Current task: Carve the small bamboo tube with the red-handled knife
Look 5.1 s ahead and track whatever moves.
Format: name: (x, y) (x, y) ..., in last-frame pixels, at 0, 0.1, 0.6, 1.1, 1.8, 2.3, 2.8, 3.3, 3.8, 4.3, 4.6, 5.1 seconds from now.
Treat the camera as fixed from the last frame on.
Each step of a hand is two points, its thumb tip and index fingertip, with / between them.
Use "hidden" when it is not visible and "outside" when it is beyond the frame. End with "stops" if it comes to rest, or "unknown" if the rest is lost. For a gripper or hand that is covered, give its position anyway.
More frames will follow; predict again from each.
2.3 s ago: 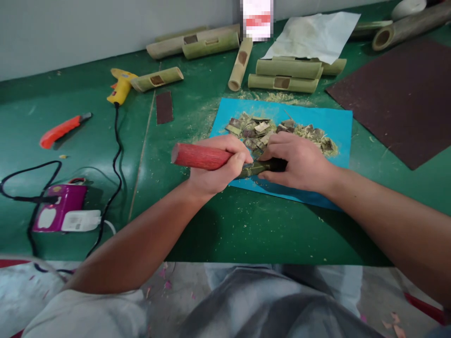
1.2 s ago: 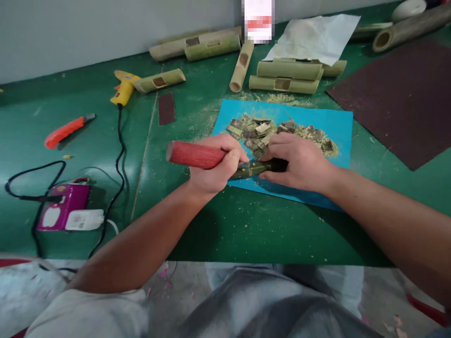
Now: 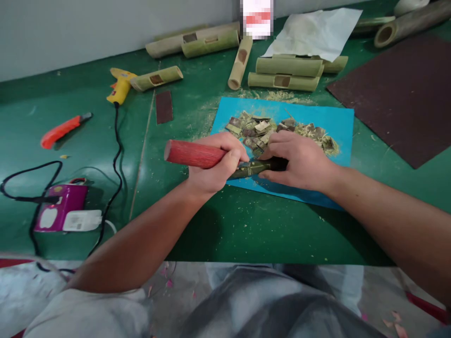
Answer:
red-handled carving knife: (206, 156) (207, 156) (210, 152) (209, 154) (208, 152) (211, 156) (209, 152) (211, 153) (210, 154) (210, 154) (211, 154) (216, 159)
left hand: (241, 149)/(245, 163) (243, 150)/(245, 165) (244, 144)/(247, 159) (244, 149)/(246, 164) (244, 145)/(247, 159) (247, 150)/(249, 162) (245, 143)/(245, 162) (245, 144)/(250, 155) (249, 147)/(248, 162) (247, 147)/(248, 164) (251, 149)/(253, 163) (249, 154)/(253, 165)

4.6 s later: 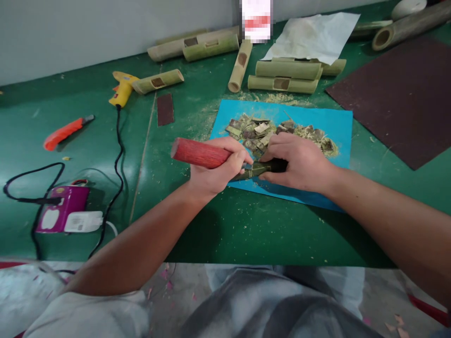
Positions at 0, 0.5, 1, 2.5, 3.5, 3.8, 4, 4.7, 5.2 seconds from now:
red-handled carving knife: (211, 156) (216, 161) (207, 162) (218, 162) (211, 153) (200, 146) (213, 156) (327, 128) (315, 142)
small dark green bamboo tube: (259, 168) (260, 169) (258, 169) (260, 168) (258, 169) (258, 171) (258, 171) (270, 170) (268, 166)
left hand: (251, 151)/(252, 164) (249, 155)/(252, 167) (241, 155)/(244, 168) (250, 159)/(248, 170) (250, 146)/(242, 158) (242, 145)/(234, 131) (260, 156)/(244, 122) (240, 183)/(240, 175) (249, 171)/(252, 161)
right hand: (262, 174)/(265, 169) (261, 175)/(265, 169) (261, 174)/(265, 168) (261, 175)/(262, 168) (259, 175)/(261, 167) (257, 174)/(253, 146) (249, 179)/(244, 154) (284, 138)/(286, 138) (272, 147)/(283, 145)

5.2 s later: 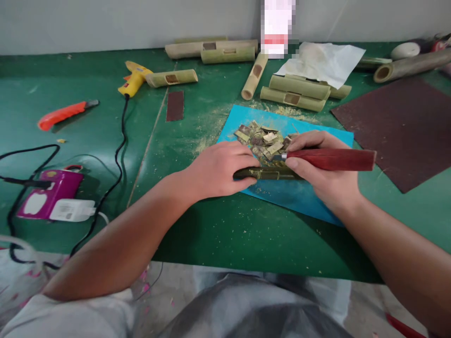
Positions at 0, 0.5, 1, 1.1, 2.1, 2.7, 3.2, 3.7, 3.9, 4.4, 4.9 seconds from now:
red-handled carving knife: (323, 159) (311, 167) (310, 172) (310, 174) (310, 176) (309, 176) (316, 181) (308, 177) (307, 177) (328, 177) (311, 178)
right hand: (282, 157)/(292, 157) (275, 173)/(282, 167) (275, 175)/(276, 174) (275, 175)/(275, 178) (274, 177)/(271, 179) (275, 178)/(272, 179) (276, 179)/(275, 183) (274, 178)/(270, 179) (274, 177)/(270, 179) (285, 173)/(285, 182) (275, 178)/(276, 176)

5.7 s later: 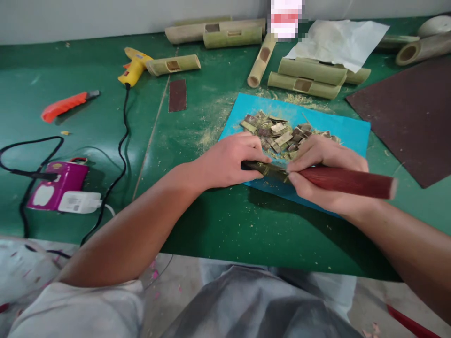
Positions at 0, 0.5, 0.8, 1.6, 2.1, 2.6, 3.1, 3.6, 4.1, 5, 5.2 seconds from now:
red-handled carving knife: (332, 179) (322, 164) (323, 167) (340, 167) (365, 165) (338, 170) (320, 170) (320, 167) (331, 184) (322, 165) (327, 175)
right hand: (288, 174)/(294, 178) (283, 168)/(284, 163) (281, 169)/(285, 168) (291, 164)/(300, 172) (306, 163)/(321, 177) (289, 168)/(293, 172) (279, 175)/(282, 171) (280, 173)/(284, 169) (288, 174)/(292, 181) (281, 170)/(283, 166) (285, 171)/(290, 175)

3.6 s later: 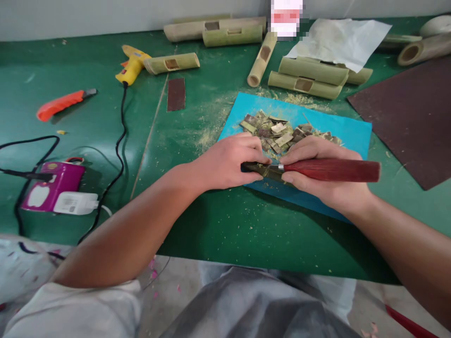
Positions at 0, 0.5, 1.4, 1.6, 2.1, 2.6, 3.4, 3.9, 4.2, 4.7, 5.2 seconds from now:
red-handled carving knife: (322, 169) (333, 187) (324, 167) (329, 178) (327, 169) (322, 180) (338, 177) (370, 176) (357, 173) stops
right hand: (280, 175)/(284, 170) (289, 176)/(293, 183) (281, 172)/(284, 168) (286, 172)/(291, 177) (284, 171)/(288, 170) (282, 176)/(285, 179) (292, 170)/(297, 176) (310, 168)/(319, 178) (302, 167)/(312, 177) (304, 166)/(313, 177) (303, 162)/(307, 174)

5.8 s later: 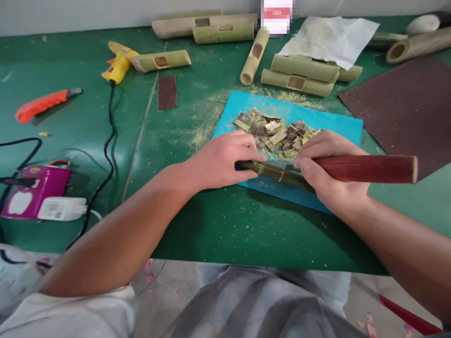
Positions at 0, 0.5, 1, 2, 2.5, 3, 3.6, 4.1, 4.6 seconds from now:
red-handled carving knife: (348, 169) (347, 168) (349, 169) (335, 169) (316, 164) (335, 171) (386, 158) (401, 151) (383, 153)
small dark green bamboo tube: (275, 174) (275, 174) (275, 174) (275, 173) (271, 172) (274, 172) (274, 167) (236, 110) (175, 68)
left hand: (256, 172)/(264, 162) (255, 171)/(264, 162) (256, 171)/(264, 162) (255, 171)/(264, 163) (256, 171)/(262, 164) (255, 170)/(264, 163) (258, 167)/(264, 154) (223, 108)/(192, 13) (234, 105)/(208, 102)
right hand: (296, 160)/(300, 171) (294, 161)/(297, 173) (295, 161)/(296, 173) (285, 163)/(286, 170) (276, 171)/(278, 166) (286, 169)/(297, 175) (335, 143)/(337, 149) (351, 132)/(351, 140) (335, 134)/(335, 143)

